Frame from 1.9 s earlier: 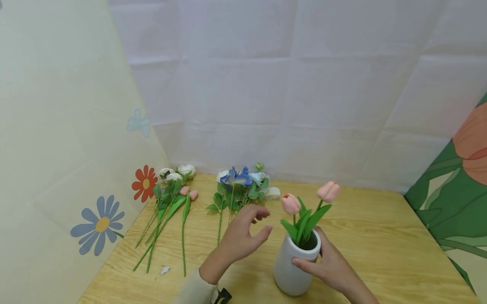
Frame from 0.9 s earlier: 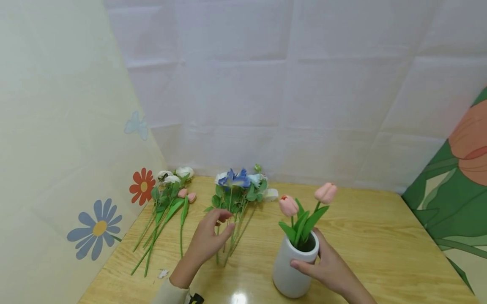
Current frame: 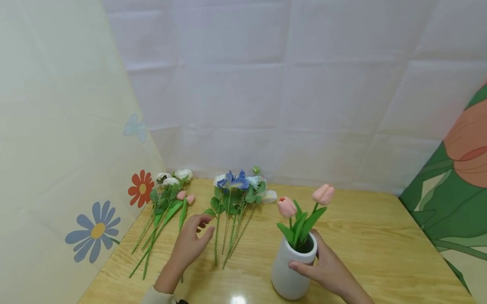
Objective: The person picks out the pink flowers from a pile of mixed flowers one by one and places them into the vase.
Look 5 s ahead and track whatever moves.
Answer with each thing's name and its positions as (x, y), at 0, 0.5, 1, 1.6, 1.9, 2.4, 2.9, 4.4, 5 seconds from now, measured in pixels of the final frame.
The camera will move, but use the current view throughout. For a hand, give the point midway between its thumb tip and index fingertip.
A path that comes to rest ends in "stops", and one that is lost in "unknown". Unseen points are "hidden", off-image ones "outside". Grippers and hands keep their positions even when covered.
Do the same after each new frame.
left hand: (223, 224) (215, 223) (208, 222) (202, 221) (200, 222) (195, 225) (193, 228) (188, 236) (187, 232)

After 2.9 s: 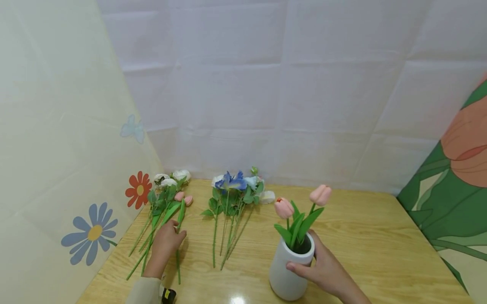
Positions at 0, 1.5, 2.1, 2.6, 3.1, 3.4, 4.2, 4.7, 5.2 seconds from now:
pink tulip: (180, 219) (180, 219) (180, 219) (177, 214) (180, 210) (182, 208) (190, 204) (197, 202) (205, 201)
left hand: (191, 229) (186, 237) (185, 233) (187, 226) (191, 219) (194, 217) (205, 214) (212, 213) (219, 213)

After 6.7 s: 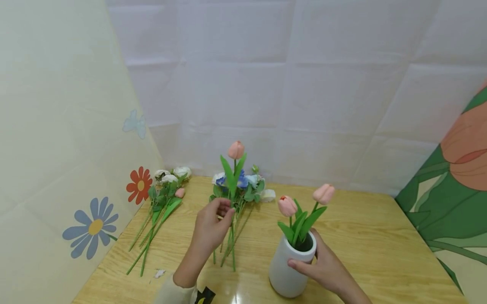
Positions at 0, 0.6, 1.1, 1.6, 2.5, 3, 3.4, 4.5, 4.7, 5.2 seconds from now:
pink tulip: (232, 193) (243, 194) (250, 195) (252, 192) (256, 186) (263, 195) (264, 199) (271, 213) (274, 214) (287, 222)
left hand: (243, 208) (256, 211) (265, 211) (268, 207) (275, 200) (280, 205) (283, 210) (289, 221) (291, 223) (299, 230)

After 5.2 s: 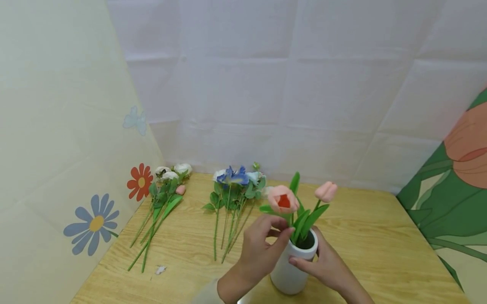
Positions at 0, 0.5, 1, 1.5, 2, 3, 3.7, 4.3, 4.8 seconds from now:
pink tulip: (288, 220) (297, 228) (291, 229) (284, 231) (280, 226) (285, 232) (289, 238) stops
left hand: (301, 228) (304, 234) (302, 235) (303, 236) (308, 238) (309, 235) (303, 241) (283, 232) (265, 226)

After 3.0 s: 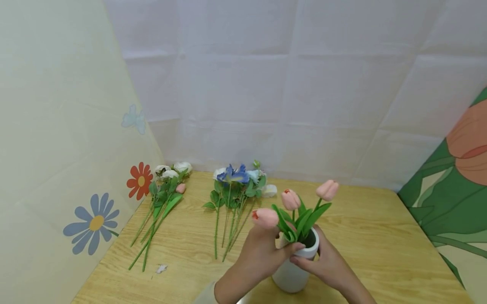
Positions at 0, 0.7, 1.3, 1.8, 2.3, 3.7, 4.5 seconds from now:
left hand: (310, 234) (304, 240) (284, 231) (266, 224) (247, 218) (216, 213) (205, 213)

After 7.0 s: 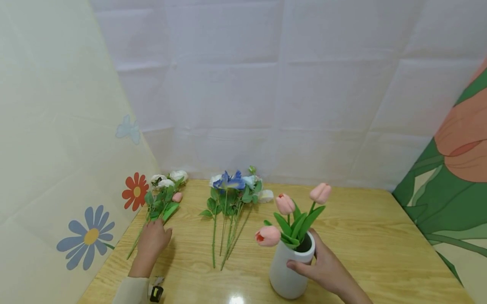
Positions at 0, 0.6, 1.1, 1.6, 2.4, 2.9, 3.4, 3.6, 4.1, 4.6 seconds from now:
left hand: (176, 227) (174, 227) (173, 228) (172, 231) stops

